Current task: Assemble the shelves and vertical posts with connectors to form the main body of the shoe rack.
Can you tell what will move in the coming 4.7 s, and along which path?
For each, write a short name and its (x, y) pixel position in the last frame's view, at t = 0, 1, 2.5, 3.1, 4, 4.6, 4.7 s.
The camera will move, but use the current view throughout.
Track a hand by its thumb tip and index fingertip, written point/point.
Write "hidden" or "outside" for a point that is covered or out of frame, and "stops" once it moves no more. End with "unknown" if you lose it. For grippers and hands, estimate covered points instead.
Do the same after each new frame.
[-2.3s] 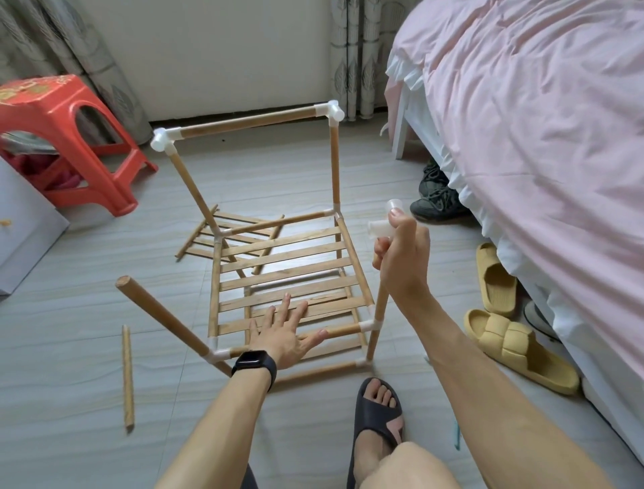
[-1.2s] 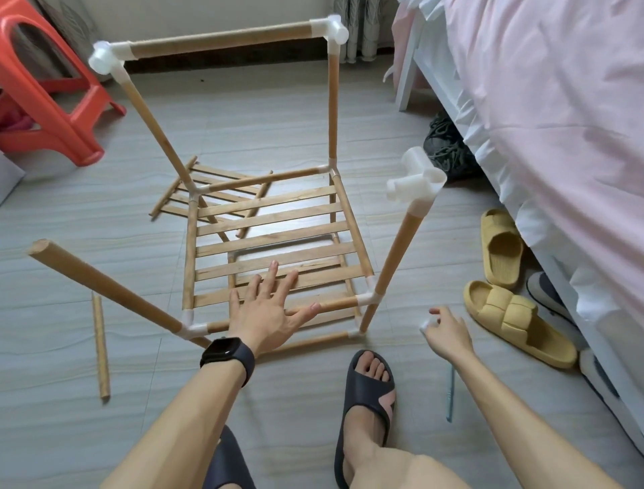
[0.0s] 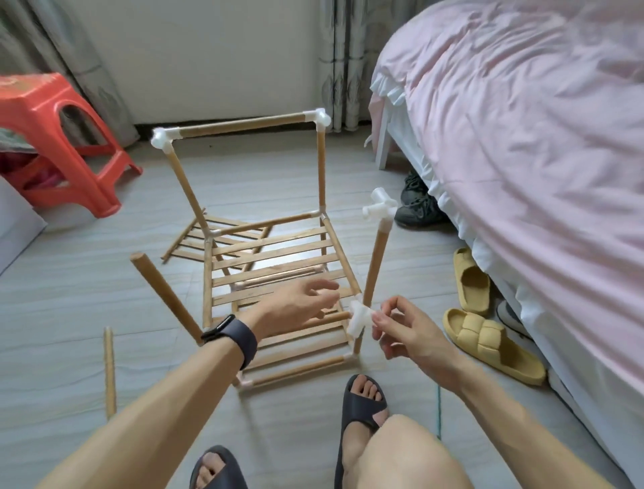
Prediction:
white plastic corner connector: (359, 318) (106, 245) (124, 239) (126, 243) (144, 242) stops
left hand: (339, 292)/(340, 288) (105, 226)/(116, 227) (134, 222)/(149, 233) (114, 217)/(157, 260) (141, 235)/(164, 260) (84, 269)/(155, 254) (92, 309)/(125, 299)
right hand: (373, 315)/(380, 322) (140, 234)/(137, 218) (133, 248)/(147, 232) (234, 353)/(253, 307) (231, 341)/(247, 304) (229, 367)/(228, 327) (218, 405)/(210, 375)

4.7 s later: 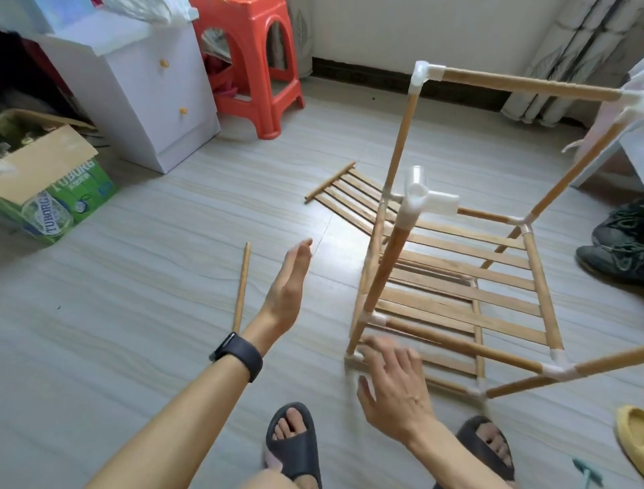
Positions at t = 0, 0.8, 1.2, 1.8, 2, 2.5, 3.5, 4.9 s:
white plastic corner connector: (421, 199) (421, 199) (421, 199) (421, 199) (433, 201) (427, 200) (450, 207) (426, 186)
wooden rod: (241, 287) (246, 286) (259, 245) outside outside outside (611, 231) (550, 239)
left hand: (306, 245)/(315, 241) (238, 327)/(232, 322) (237, 308)/(236, 299) (363, 120)/(353, 71) (453, 157)/(426, 175) (423, 168)/(428, 187) (473, 174)/(452, 150) (548, 242)/(492, 217)
right hand: (359, 387)/(360, 352) (310, 397)/(305, 367) (246, 305)/(270, 289) outside/(603, 94) outside outside (642, 216)/(604, 232) outside

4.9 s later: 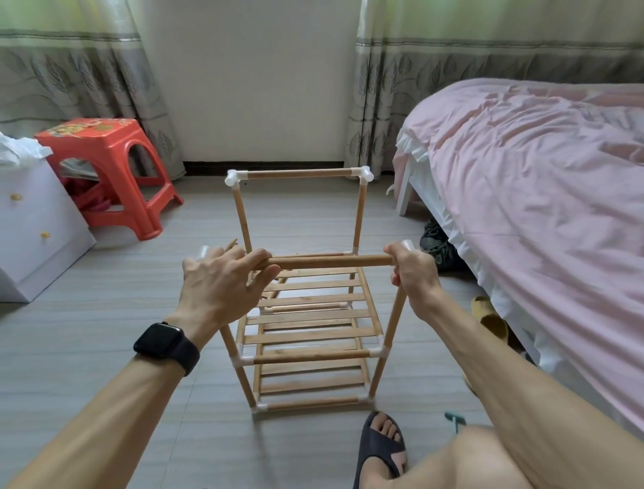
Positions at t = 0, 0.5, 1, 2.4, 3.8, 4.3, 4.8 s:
wooden shoe rack frame: (310, 308) (308, 309) (214, 323) (164, 334) stops
white plastic corner connector: (406, 249) (406, 255) (278, 257) (234, 259) stops
white plastic corner connector: (205, 254) (199, 260) (22, 296) hidden hidden hidden outside
wooden rod: (317, 261) (305, 267) (162, 286) (117, 287) stops
slatted wooden shelf panel: (264, 277) (264, 277) (264, 277) (264, 277) (335, 257) (358, 184) (193, 99)
left hand: (277, 266)/(266, 260) (221, 247)/(217, 259) (44, 294)/(54, 303) (309, 330)/(308, 313) (348, 275)/(344, 281) (367, 241)/(368, 227) outside/(17, 141)
right hand: (387, 243)/(392, 261) (379, 251)/(388, 270) (253, 256)/(259, 273) (352, 339)/(353, 328) (357, 261)/(351, 275) (384, 217)/(380, 227) (297, 140)/(287, 140)

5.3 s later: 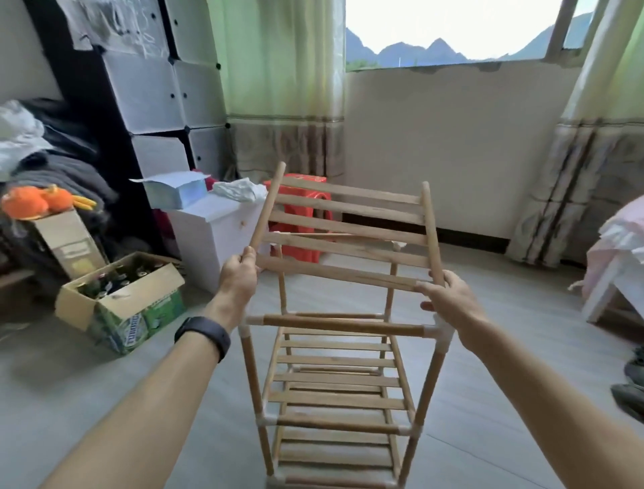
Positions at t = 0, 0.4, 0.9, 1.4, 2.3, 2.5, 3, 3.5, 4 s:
wooden shoe rack frame: (337, 368) (337, 368) (337, 368) (337, 368) (337, 368) (337, 368) (337, 368) (338, 374) (374, 373)
slatted wooden shelf panel: (349, 232) (343, 265) (345, 270) (342, 272) (338, 274) (340, 273) (344, 275) (347, 278) (385, 286)
left hand: (246, 246)/(257, 259) (254, 283)/(268, 284) (256, 293)/(265, 302) (257, 284)/(261, 302) (315, 341)/(299, 292) (296, 329)/(297, 290) (288, 322)/(297, 294) (292, 321)/(293, 307) (415, 356)/(406, 336)
right hand: (411, 282)/(420, 279) (430, 285)/(413, 292) (433, 299)/(420, 303) (426, 294)/(424, 307) (380, 347)/(392, 293) (392, 344)/(393, 304) (399, 338)/(399, 317) (411, 329)/(412, 324) (483, 321)/(464, 291)

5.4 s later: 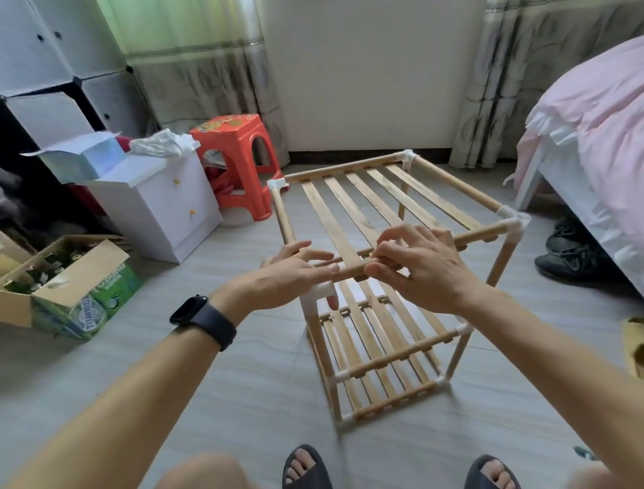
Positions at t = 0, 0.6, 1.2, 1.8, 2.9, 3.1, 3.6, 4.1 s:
wooden shoe rack frame: (387, 302) (390, 305) (413, 302) (422, 293) (439, 283) (439, 283) (439, 283) (445, 279)
slatted wooden shelf panel: (387, 207) (390, 208) (419, 211) (428, 207) (446, 207) (447, 207) (447, 206) (453, 202)
left hand: (340, 274)/(340, 273) (327, 238)/(339, 250) (306, 212)/(287, 198) (368, 259)/(383, 272) (446, 267)/(461, 287) (454, 265)/(455, 276) (463, 261)/(463, 278) (474, 280)/(459, 256)
right hand: (370, 263)/(370, 266) (366, 276)/(376, 276) (443, 245)/(449, 242) (474, 227)/(466, 253) (445, 287)/(476, 295) (445, 284)/(475, 292) (456, 281)/(482, 289) (513, 256)/(490, 270)

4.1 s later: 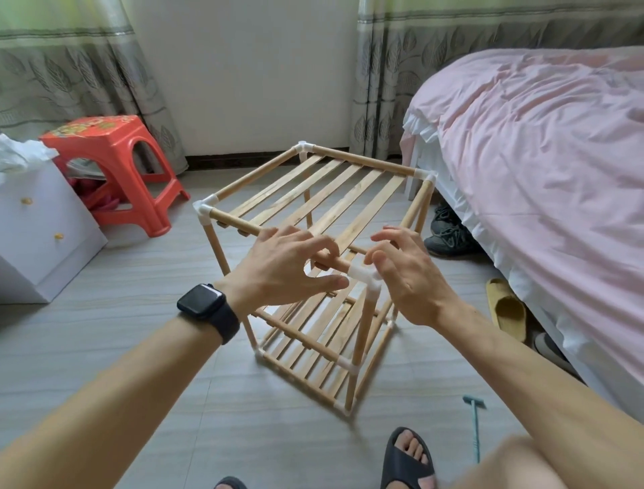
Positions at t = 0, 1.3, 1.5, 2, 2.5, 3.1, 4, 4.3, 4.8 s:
wooden shoe rack frame: (322, 282) (307, 284) (307, 277) (306, 276) (296, 279) (295, 278) (267, 288) (273, 288) (261, 284)
slatted wooden shelf panel: (322, 205) (303, 201) (300, 199) (300, 198) (287, 202) (289, 201) (261, 202) (263, 202) (245, 206)
left hand: (347, 279)/(337, 256) (264, 277)/(249, 242) (274, 269)/(256, 245) (243, 252)/(249, 244) (247, 259)/(243, 243) (241, 266)/(231, 239) (299, 295)/(289, 233) (314, 275)/(310, 256) (255, 275)/(221, 272)
right hand: (377, 250)/(366, 265) (311, 268)/(306, 218) (311, 252)/(309, 228) (317, 243)/(313, 233) (353, 242)/(354, 236) (356, 254)/(348, 227) (313, 247)/(305, 231) (346, 256)/(324, 212) (330, 244)/(321, 220)

